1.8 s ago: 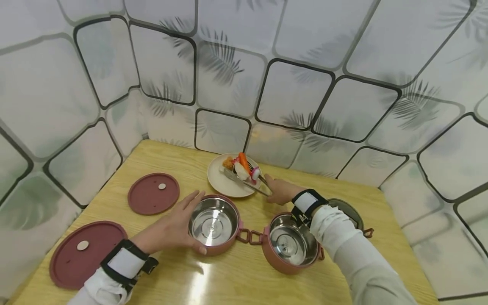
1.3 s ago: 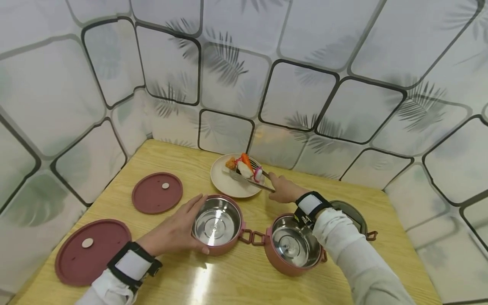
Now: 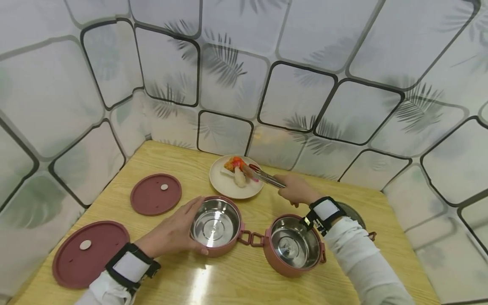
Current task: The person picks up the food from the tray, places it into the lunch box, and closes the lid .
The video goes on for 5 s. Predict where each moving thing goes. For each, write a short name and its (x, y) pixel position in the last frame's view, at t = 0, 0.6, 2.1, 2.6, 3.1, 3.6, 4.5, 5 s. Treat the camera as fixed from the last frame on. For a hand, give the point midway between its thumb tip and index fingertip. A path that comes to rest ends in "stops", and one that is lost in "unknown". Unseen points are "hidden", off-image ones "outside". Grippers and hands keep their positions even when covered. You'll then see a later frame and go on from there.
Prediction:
metal tongs: (268, 178) (271, 176) (255, 224) (249, 228) (256, 192) (254, 188) (252, 182) (258, 178)
orange sausage: (241, 164) (243, 166) (214, 227) (211, 234) (216, 238) stops
right hand: (276, 183) (279, 182) (272, 225) (265, 225) (270, 197) (268, 188) (266, 187) (270, 184)

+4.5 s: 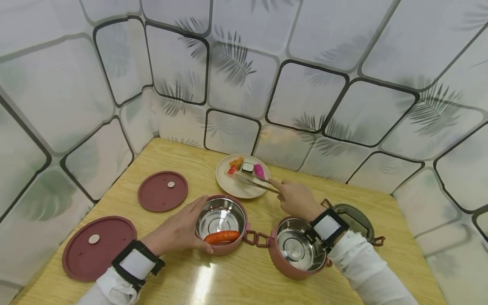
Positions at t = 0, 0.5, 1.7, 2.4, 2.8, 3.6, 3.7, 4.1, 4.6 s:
metal tongs: (259, 182) (265, 178) (249, 217) (248, 219) (266, 184) (275, 180) stops
white shrimp with red tail: (241, 175) (246, 170) (218, 220) (222, 221) stops
right hand: (273, 188) (277, 184) (264, 214) (268, 213) (279, 190) (287, 189) stops

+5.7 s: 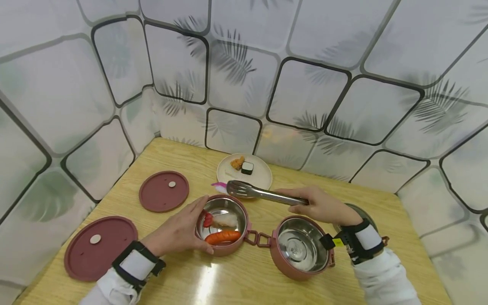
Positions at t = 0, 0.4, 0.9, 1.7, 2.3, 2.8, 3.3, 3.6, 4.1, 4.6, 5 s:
metal tongs: (265, 195) (259, 206) (249, 210) (257, 198) (276, 181) (268, 179) (265, 176) (265, 175) (266, 176) (278, 176) (304, 183)
pink and white fish cake slice: (220, 186) (218, 203) (223, 211) stops
black and white sushi roll: (247, 168) (247, 168) (247, 168) (247, 168) (247, 168) (247, 168) (247, 168) (247, 167) (248, 169) (256, 164) (275, 165)
right hand: (281, 200) (274, 206) (267, 211) (274, 201) (292, 189) (284, 185) (278, 181) (277, 180) (279, 181) (290, 181) (319, 190)

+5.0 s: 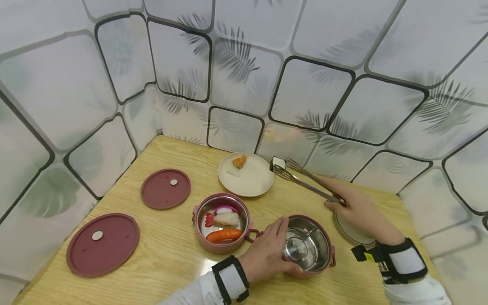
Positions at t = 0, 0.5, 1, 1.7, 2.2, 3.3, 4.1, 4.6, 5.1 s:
metal tongs: (307, 182) (357, 221) (340, 247) (326, 255) (324, 205) (256, 169) (257, 170) (278, 167) (304, 173)
black and white sushi roll: (278, 164) (313, 197) (297, 233) (289, 246) stops
fried chicken piece: (239, 162) (239, 162) (239, 162) (239, 162) (239, 162) (239, 162) (241, 163) (255, 153) (272, 151)
right hand: (322, 190) (369, 228) (354, 252) (342, 258) (340, 215) (268, 173) (272, 177) (289, 175) (315, 183)

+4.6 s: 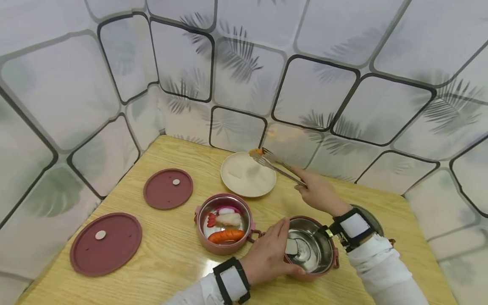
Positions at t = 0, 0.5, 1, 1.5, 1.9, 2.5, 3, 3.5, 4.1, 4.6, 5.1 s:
metal tongs: (281, 168) (308, 174) (339, 202) (364, 241) (362, 256) (347, 256) (355, 250) (319, 202) (268, 179) (256, 177) (256, 176)
fried chicken piece: (257, 153) (275, 152) (297, 174) (312, 212) (310, 234) (307, 244) (309, 248) stops
right hand: (292, 176) (319, 184) (353, 216) (376, 251) (376, 265) (364, 262) (370, 254) (332, 209) (280, 184) (269, 181) (269, 181)

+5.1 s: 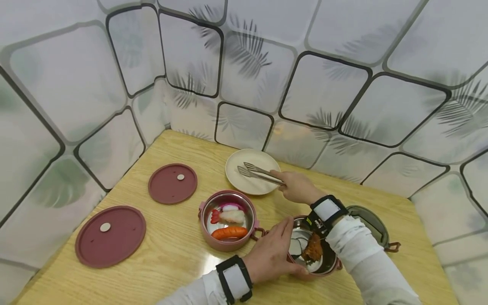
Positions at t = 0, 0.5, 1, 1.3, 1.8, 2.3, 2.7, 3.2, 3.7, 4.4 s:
metal tongs: (262, 175) (275, 168) (299, 168) (325, 179) (369, 224) (376, 258) (366, 264) (350, 256) (360, 247) (301, 187)
small white food wedge: (242, 167) (248, 155) (267, 150) (287, 155) (320, 189) (321, 227) (312, 234) (307, 235) (310, 239) (310, 239)
right hand: (274, 180) (286, 175) (311, 177) (338, 188) (382, 236) (389, 270) (376, 273) (363, 269) (370, 255) (316, 196)

